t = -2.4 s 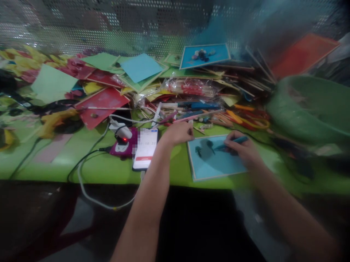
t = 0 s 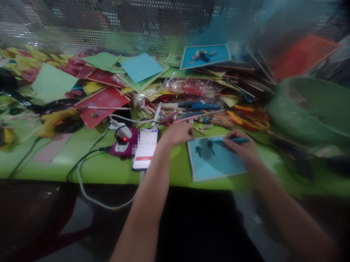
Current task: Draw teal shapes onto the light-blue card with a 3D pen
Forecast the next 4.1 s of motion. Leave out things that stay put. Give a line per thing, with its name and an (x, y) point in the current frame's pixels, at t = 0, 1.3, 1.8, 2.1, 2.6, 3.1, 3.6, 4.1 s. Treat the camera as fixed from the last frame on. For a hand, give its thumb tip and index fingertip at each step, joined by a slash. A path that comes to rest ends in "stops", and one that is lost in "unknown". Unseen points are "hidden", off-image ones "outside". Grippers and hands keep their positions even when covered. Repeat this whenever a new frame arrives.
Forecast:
teal pen: (232, 140) (251, 139) (248, 134) (246, 131) (242, 125) (228, 110) (223, 112) (220, 115)
left hand: (192, 139)/(192, 138) (193, 121)/(191, 125) (182, 102)/(183, 107) (193, 114)/(196, 111) (204, 118)/(210, 115) (201, 111)/(198, 111) (200, 112)/(197, 109) (204, 115)/(199, 114)
right hand: (222, 140)/(226, 139) (242, 136)/(245, 138) unknown

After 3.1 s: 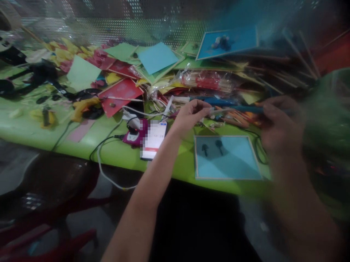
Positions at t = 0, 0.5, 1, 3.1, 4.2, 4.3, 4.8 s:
teal pen: (243, 109) (235, 111) (231, 114) (259, 99) (252, 113) stops
left hand: (213, 108)/(209, 108) (211, 108)/(209, 106) (215, 113)/(210, 111) (192, 109)/(196, 108) (189, 112)/(193, 109) (189, 111)/(193, 108) (219, 122)/(224, 119)
right hand: (261, 108)/(262, 106) (251, 113)/(253, 110) (247, 114)/(247, 113) (273, 102)/(271, 99) (249, 113)/(247, 110) (249, 112)/(248, 108) (247, 110)/(237, 114)

